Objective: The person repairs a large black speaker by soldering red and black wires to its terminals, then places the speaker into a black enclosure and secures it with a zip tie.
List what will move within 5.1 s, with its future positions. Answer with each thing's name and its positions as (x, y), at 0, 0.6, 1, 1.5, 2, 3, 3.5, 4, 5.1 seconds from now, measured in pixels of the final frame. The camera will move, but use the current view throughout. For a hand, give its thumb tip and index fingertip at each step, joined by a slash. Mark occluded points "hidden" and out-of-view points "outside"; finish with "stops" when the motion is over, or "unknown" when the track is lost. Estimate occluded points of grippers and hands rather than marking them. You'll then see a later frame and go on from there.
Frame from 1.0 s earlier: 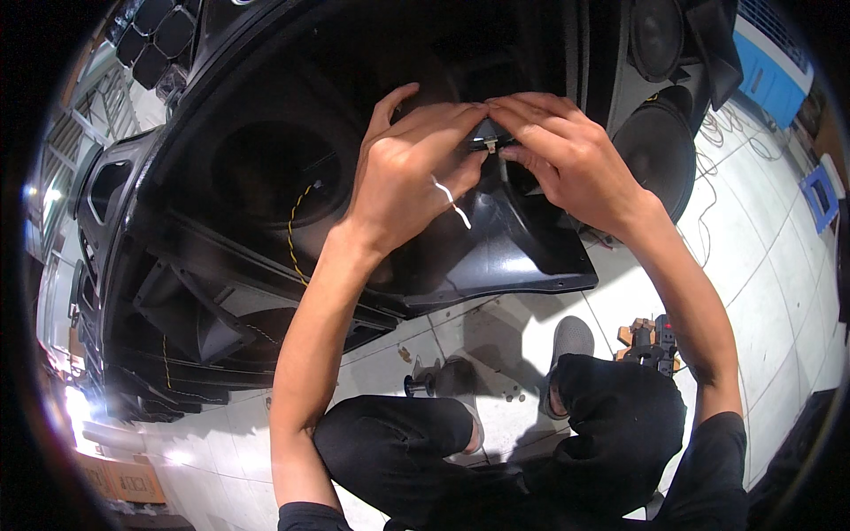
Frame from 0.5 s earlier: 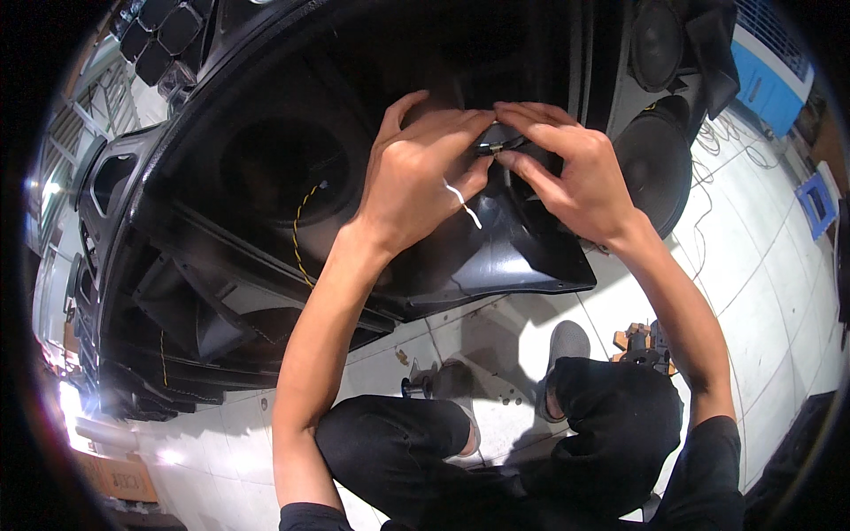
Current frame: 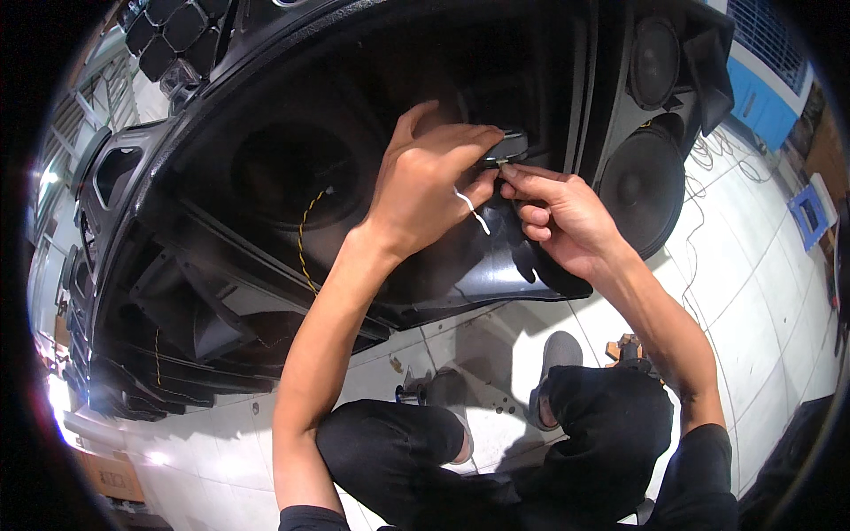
black horn speaker with round driver: (505, 236) (507, 235) (504, 234) (499, 233) (481, 238) (485, 240) (490, 236) (522, 227) (504, 234)
left hand: (486, 177)/(496, 139) (486, 179)/(498, 139) (483, 184)/(499, 140) (463, 182)/(489, 131) (451, 191)/(475, 137) (451, 185)/(464, 156) (462, 164)/(475, 133) (475, 161)/(487, 129) (458, 169)/(472, 139)
right hand: (516, 170)/(499, 172) (512, 171)/(502, 175) (513, 170)/(502, 175) (519, 175)/(502, 175) (510, 182)/(496, 187) (539, 290)/(514, 260) (556, 280)/(541, 255) (588, 245)/(576, 216) (582, 265)/(570, 237)

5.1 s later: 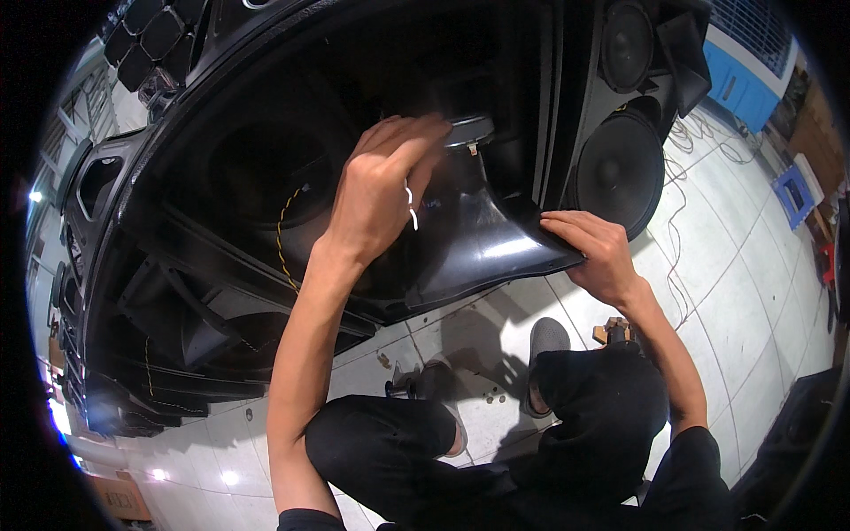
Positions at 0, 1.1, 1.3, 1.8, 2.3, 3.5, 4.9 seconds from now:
left hand: (430, 159)/(443, 128) (434, 158)/(444, 127) (432, 159)/(445, 128) (440, 155)/(451, 124) (431, 160)/(442, 128) (444, 147)/(449, 112) (437, 163)/(436, 122)
right hand: (561, 249)/(547, 222) (571, 252)/(557, 227) (561, 254)/(550, 231) (575, 240)/(560, 220) (559, 249)/(548, 231) (583, 229)/(570, 217) (565, 262)/(557, 231)

